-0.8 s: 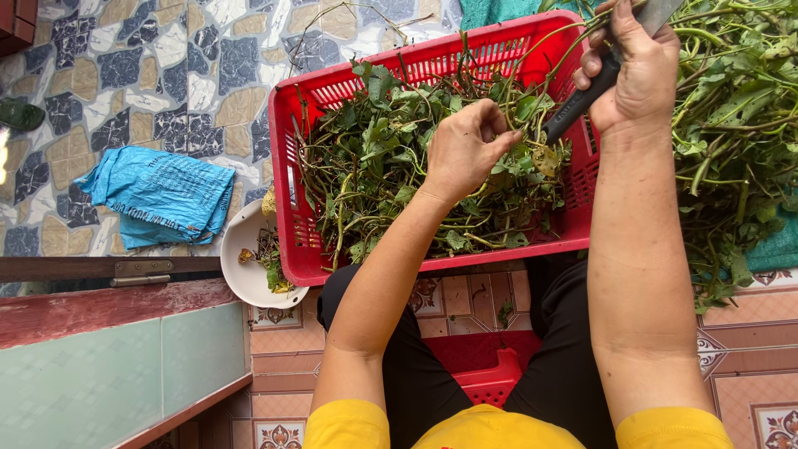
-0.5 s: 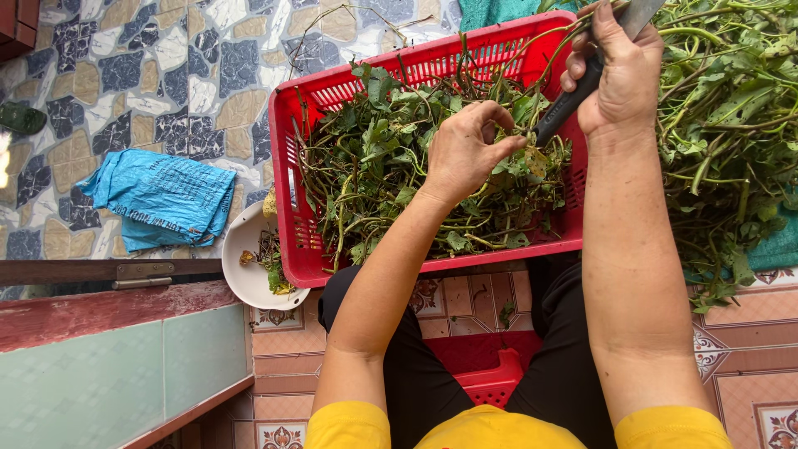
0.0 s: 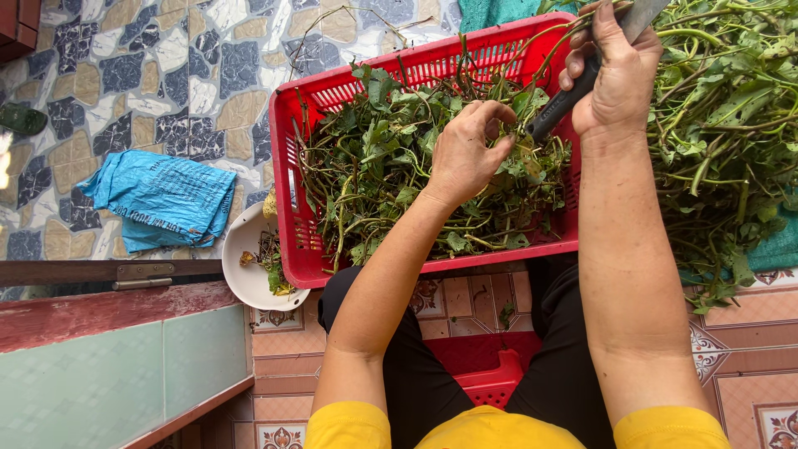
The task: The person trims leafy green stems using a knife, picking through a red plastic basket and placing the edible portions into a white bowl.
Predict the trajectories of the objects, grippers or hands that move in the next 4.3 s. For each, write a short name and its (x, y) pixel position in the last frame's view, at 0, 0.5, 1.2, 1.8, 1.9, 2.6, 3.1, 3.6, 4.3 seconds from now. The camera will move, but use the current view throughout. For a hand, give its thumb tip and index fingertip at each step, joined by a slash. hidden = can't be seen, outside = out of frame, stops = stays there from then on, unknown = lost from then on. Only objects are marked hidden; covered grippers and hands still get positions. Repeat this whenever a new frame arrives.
black-handled knife: (596, 62) (592, 63) (718, 48) (696, 58) (691, 58) (727, 55) (600, 65) stops
bunch of green vine stems with a yellow leaf: (565, 35) (561, 38) (612, 57) (634, 68) (631, 72) (651, 73) (554, 58) (544, 53) (547, 71)
left hand: (514, 138)/(510, 121) (530, 134)/(518, 125) (452, 116)/(449, 92) (449, 108)/(434, 86) (471, 109)/(456, 78) (431, 115)/(422, 111) (505, 130)/(480, 47) (468, 83)/(481, 86) (450, 106)/(453, 90)
right hand: (609, 4)/(593, 19) (604, 6)/(589, 21) outside/(728, 21) (742, 1)/(708, 40) (735, 4)/(700, 43) outside/(710, 34) (590, 21)/(579, 44) (580, 19)/(569, 39) (579, 43)/(570, 55)

